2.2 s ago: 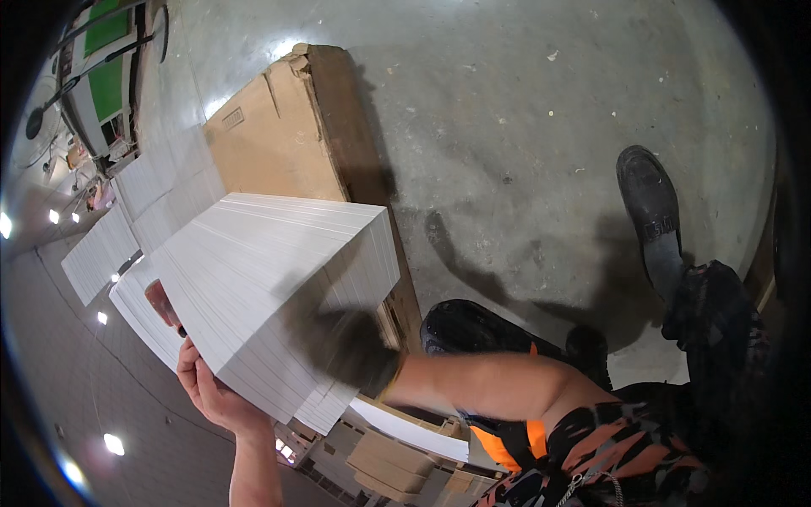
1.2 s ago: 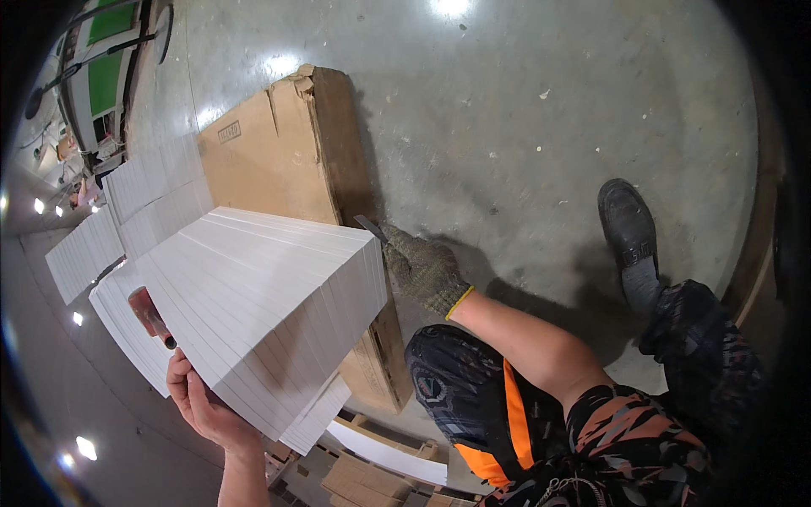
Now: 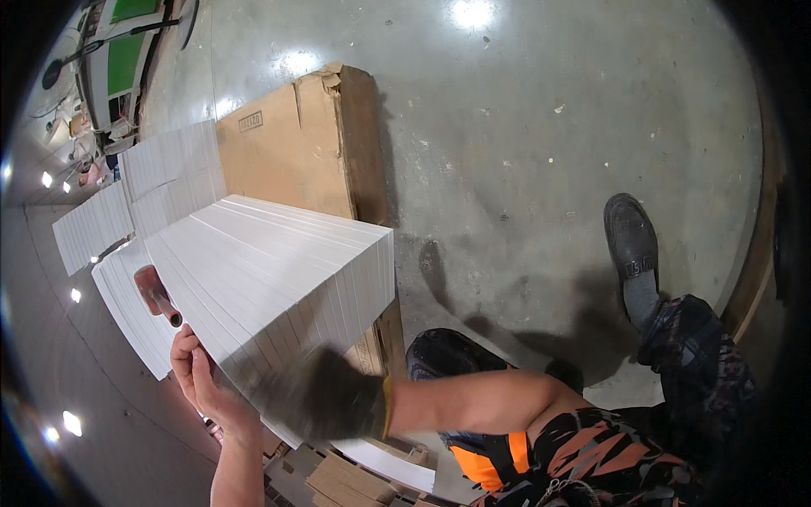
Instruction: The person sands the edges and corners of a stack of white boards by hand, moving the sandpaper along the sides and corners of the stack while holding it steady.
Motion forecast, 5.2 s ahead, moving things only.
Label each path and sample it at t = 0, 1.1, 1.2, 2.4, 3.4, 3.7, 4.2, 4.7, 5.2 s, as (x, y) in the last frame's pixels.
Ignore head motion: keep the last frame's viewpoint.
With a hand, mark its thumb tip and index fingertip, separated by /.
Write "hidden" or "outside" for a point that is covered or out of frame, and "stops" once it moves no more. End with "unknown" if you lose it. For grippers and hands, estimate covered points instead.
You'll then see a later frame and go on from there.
yellow and black utility knife: (236, 370) (394, 228) (394, 228) (206, 428) (203, 376) (212, 392) (222, 396) stops
left hand: (193, 352)/(194, 340) (193, 356)/(194, 344) (193, 356)/(194, 344) (202, 355)/(198, 341) (176, 378)/(219, 379) (185, 371)/(202, 361) (183, 374)/(197, 360) (187, 371)/(198, 356) (184, 370)/(193, 353)
right hand: (282, 378)/(268, 358) (405, 253)/(407, 231) (404, 254)/(407, 231) (271, 423)/(253, 412) (261, 401)/(223, 368) (261, 427)/(226, 395) (335, 272)/(335, 234) (369, 237)/(363, 216) (395, 257)/(399, 229)

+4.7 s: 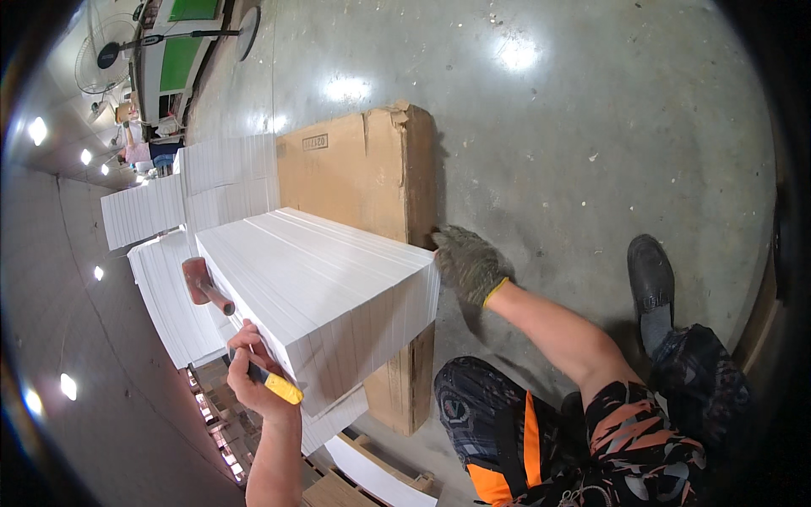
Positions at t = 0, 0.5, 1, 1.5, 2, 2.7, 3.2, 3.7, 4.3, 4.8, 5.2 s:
yellow and black utility knife: (270, 380) (266, 380) (339, 403) (559, 186) (557, 188) (561, 187) (561, 185) (560, 188) (557, 190) (557, 190) (551, 194)
left hand: (236, 355)/(249, 342) (230, 354)/(244, 339) (308, 402)/(295, 378) (436, 304)/(434, 266) (394, 292)/(394, 289) (310, 333)/(301, 323) (405, 358)/(421, 349) (401, 303)/(411, 288) (401, 304)/(409, 288) (403, 304)/(418, 287) (427, 302)/(437, 294)
right hand: (423, 257)/(419, 239) (441, 280)/(446, 255) (398, 401)/(399, 353) (569, 196)/(572, 195) (568, 198)/(572, 194) (569, 197)/(573, 192) (571, 198)/(575, 193) (569, 200)/(575, 198) stops

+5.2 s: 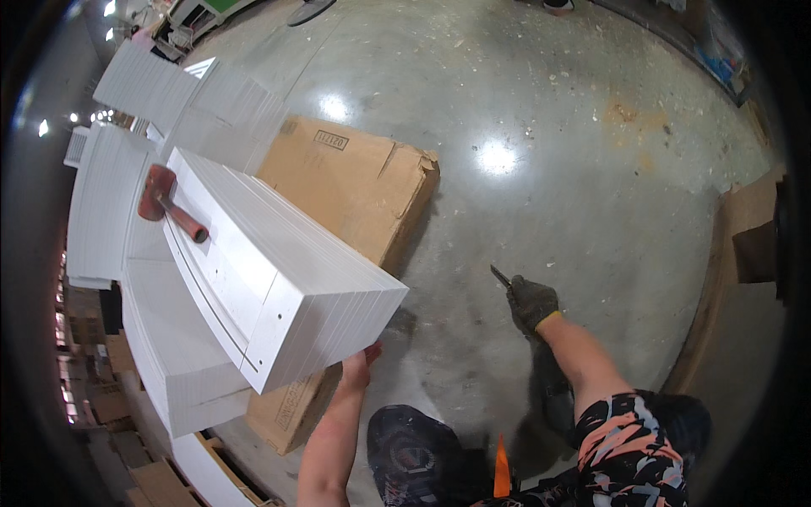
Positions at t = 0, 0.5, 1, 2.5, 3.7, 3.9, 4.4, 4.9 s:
yellow and black utility knife: (504, 280) (459, 254) (413, 296) (469, 261) (475, 253) (485, 248) (503, 246) (497, 247)
left hand: (358, 329)/(367, 326) (376, 343)/(370, 342) (373, 344)/(366, 342) (358, 329)/(366, 314) (376, 289)/(400, 285) (401, 318)/(409, 323) (333, 277)/(307, 236) (354, 194)/(344, 188)
right hand: (514, 292)/(521, 288) (461, 269)/(461, 267) (424, 309)/(402, 294) (485, 267)/(483, 258) (485, 259)/(486, 252) (492, 257)/(494, 246) (506, 256)/(506, 241) (505, 258)/(506, 245)

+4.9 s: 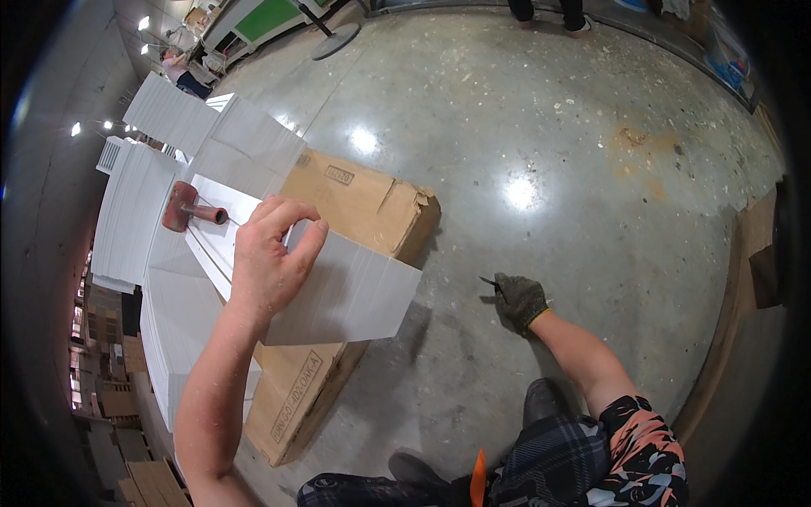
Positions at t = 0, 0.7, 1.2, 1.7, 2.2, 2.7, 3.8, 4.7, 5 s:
left hand: (319, 228)/(312, 222) (321, 225)/(313, 221) (315, 226)/(310, 222) (316, 229)/(309, 222) (321, 221)/(317, 217) (299, 242)/(295, 215) (300, 242)/(295, 215) (271, 225)/(277, 223) (277, 242)/(283, 234)

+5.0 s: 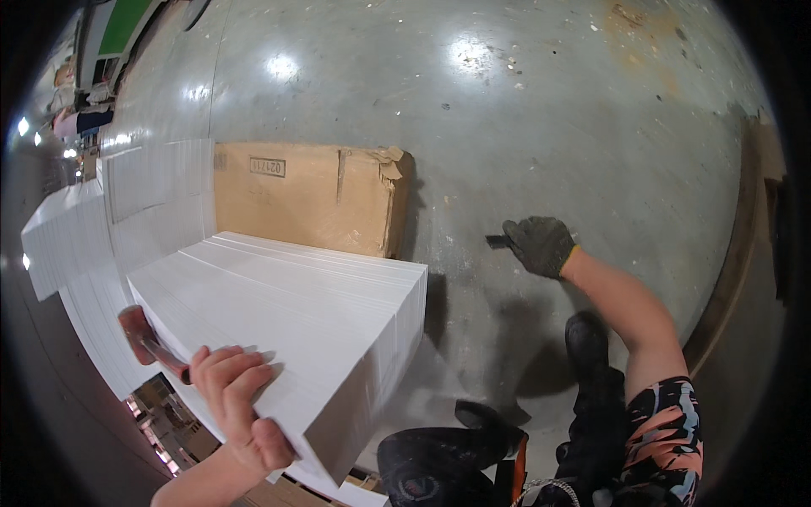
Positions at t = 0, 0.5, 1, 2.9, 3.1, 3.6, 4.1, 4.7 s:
yellow and black utility knife: (501, 241) (449, 274) (436, 261) hidden hidden outside (414, 289) (427, 262)
right hand: (516, 241)/(515, 228) (453, 290)/(451, 267) (437, 279)/(437, 267) (360, 373)/(370, 347) (296, 467)/(284, 442) (317, 451)/(308, 420) (393, 347)/(400, 321) (426, 284)/(431, 268)

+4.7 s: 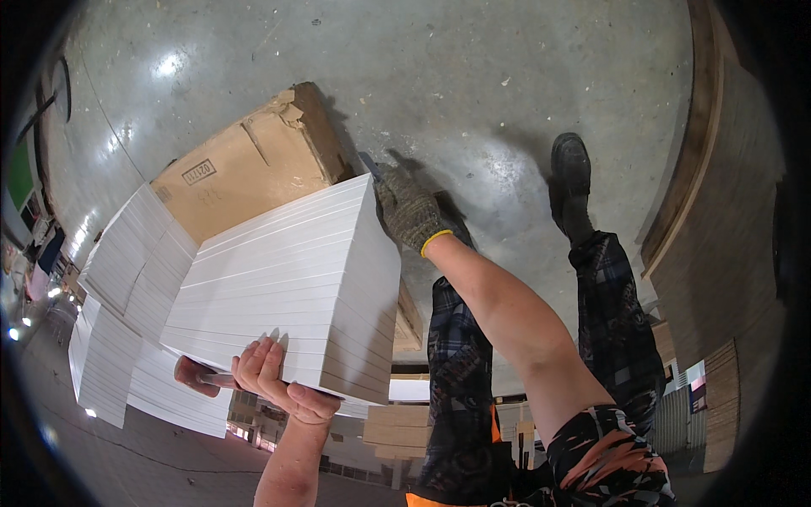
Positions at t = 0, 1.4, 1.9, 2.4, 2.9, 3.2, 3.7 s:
yellow and black utility knife: (373, 169) (337, 227) (339, 296) (356, 215) (371, 158) (367, 164) (360, 171)
right hand: (380, 189)/(380, 171) (365, 270)/(345, 245) (355, 347)/(340, 317) (359, 399)/(348, 380) (387, 175)/(385, 157) (380, 191)/(376, 179) (380, 193)/(371, 177)

